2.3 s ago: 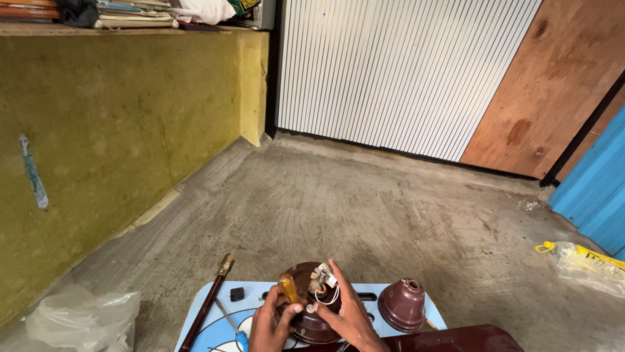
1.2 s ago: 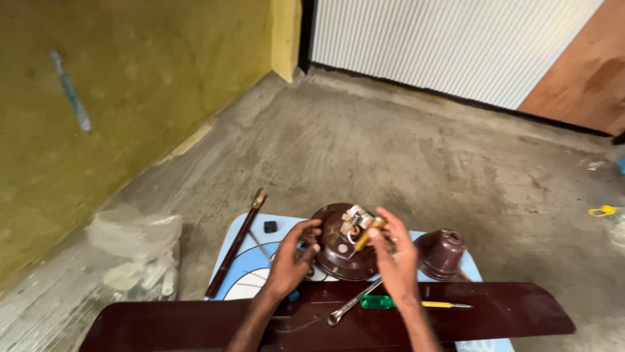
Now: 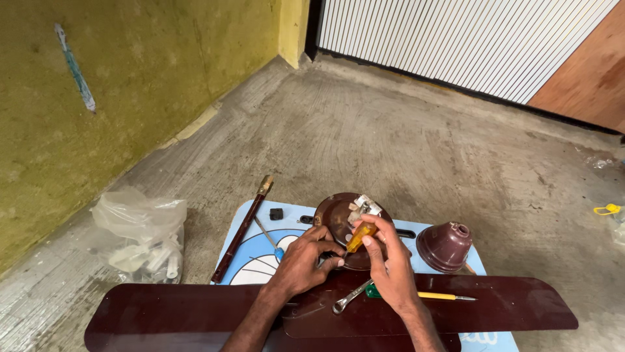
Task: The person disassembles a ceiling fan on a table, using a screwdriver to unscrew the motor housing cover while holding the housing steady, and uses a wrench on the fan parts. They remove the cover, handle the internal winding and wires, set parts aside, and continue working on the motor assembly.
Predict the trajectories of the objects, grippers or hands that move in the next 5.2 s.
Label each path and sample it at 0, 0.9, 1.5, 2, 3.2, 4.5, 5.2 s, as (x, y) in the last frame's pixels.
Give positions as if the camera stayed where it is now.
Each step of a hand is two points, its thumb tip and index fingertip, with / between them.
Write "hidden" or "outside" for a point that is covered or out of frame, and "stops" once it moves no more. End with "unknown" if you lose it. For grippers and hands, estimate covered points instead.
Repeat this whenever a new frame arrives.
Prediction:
amber-handled screwdriver: (358, 239) (354, 250) (356, 247) (361, 254) (370, 249) (373, 244) (386, 244)
left hand: (342, 267)/(342, 254) (341, 276)/(341, 262) (347, 273)/(347, 259) (350, 183)/(346, 183) (345, 190)/(338, 196) (328, 190)/(325, 198) (308, 218)/(301, 207)
right hand: (366, 238)/(363, 217) (350, 224)/(361, 253) (354, 225)/(366, 253) (356, 233)/(369, 261) (367, 229)/(371, 253) (367, 225)/(374, 249) (399, 210)/(399, 237)

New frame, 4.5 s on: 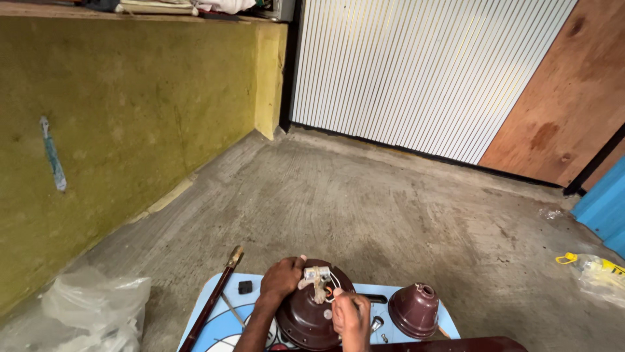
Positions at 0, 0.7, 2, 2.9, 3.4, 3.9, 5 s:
amber-handled screwdriver: (347, 312) (357, 312) (346, 320) (351, 323) (345, 321) (339, 322) (347, 313)
left hand: (302, 257)/(300, 265) (282, 288)/(275, 276) (280, 295)/(275, 275) (280, 293)/(275, 274) (281, 294)/(275, 275) (282, 289)/(275, 271) (312, 263)/(312, 262)
right hand: (339, 291)/(348, 317) (366, 275)/(369, 303) (361, 291)/(354, 306) (368, 299)/(360, 313) (356, 295)/(350, 310) (341, 296)/(341, 312) (340, 292)/(353, 314)

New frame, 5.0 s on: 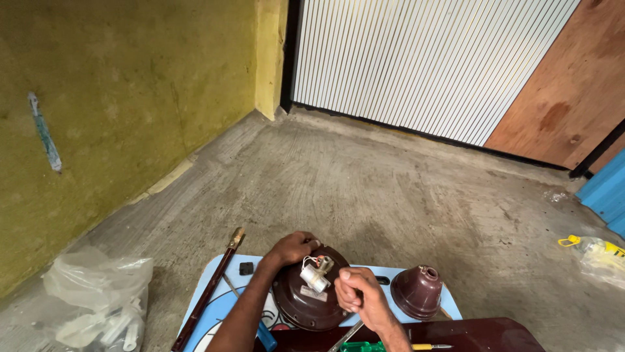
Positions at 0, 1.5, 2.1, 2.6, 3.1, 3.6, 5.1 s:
amber-handled screwdriver: (352, 294) (368, 291) (370, 286) (378, 290) (380, 276) (374, 286) (352, 297)
round maroon fan motor housing: (312, 288) (323, 283) (323, 282) (321, 286) (312, 284) (314, 284) (318, 282)
left hand: (316, 244)/(316, 242) (324, 237)/(317, 239) (322, 235)/(314, 241) (312, 240)/(305, 243) (277, 259)/(275, 249) (283, 270)/(277, 253) (319, 327)/(308, 257)
right hand: (345, 273)/(358, 295) (371, 269)/(372, 294) (376, 266)/(373, 287) (382, 266)/(378, 291) (389, 264)/(389, 277) (385, 278)/(386, 274) (361, 279)/(358, 274)

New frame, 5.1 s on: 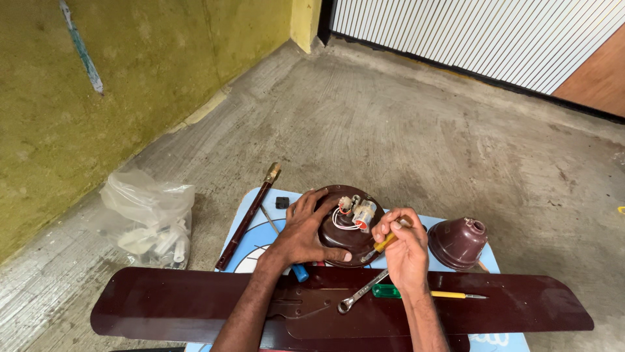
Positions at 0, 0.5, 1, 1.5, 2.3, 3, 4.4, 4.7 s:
left hand: (346, 267)/(339, 200) (360, 269)/(336, 197) (360, 270)/(337, 197) (360, 274)/(339, 200) (362, 277)/(334, 202) (362, 276)/(335, 201) (353, 194)/(332, 196) (353, 192)/(331, 193)
right hand: (396, 226)/(393, 221) (386, 229)/(384, 224) (389, 229)/(378, 234) (392, 221)/(375, 237) (388, 229)/(387, 249) (379, 224)/(376, 251) (383, 222)/(386, 247) (382, 223)/(383, 248)

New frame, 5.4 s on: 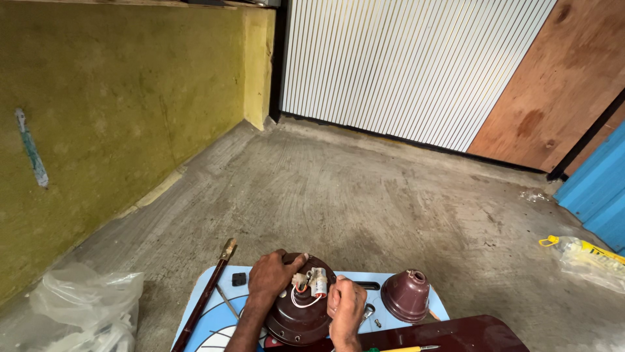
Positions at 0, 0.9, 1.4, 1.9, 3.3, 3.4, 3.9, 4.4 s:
right hand: (341, 280)/(342, 300) (346, 278)/(344, 298) (347, 278)/(345, 298) (341, 272)/(343, 296) stops

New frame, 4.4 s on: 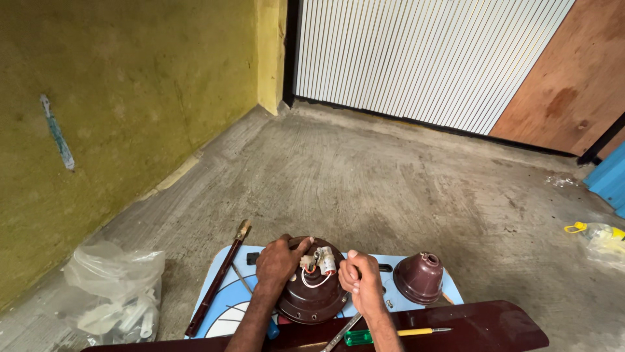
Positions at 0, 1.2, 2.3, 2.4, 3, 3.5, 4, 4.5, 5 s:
amber-handled screwdriver: (354, 275) (354, 274) (359, 274) (359, 274) (360, 275) (359, 272) (359, 274) (375, 273) (377, 276)
left hand: (311, 241)/(292, 244) (314, 242)/(290, 243) (317, 246)/(292, 247) (317, 246)/(292, 246) (315, 247)/(291, 246) (313, 246)/(288, 248) (310, 245)/(284, 249) (295, 249)/(279, 251) (277, 250)/(278, 249)
right hand: (354, 252)/(359, 276) (354, 253)/(356, 274) (362, 252)/(361, 274) (362, 252)/(361, 274) (364, 253)/(360, 273) (360, 250)/(359, 270) (362, 250)/(360, 275) (388, 252)/(376, 273) (390, 253)/(380, 270)

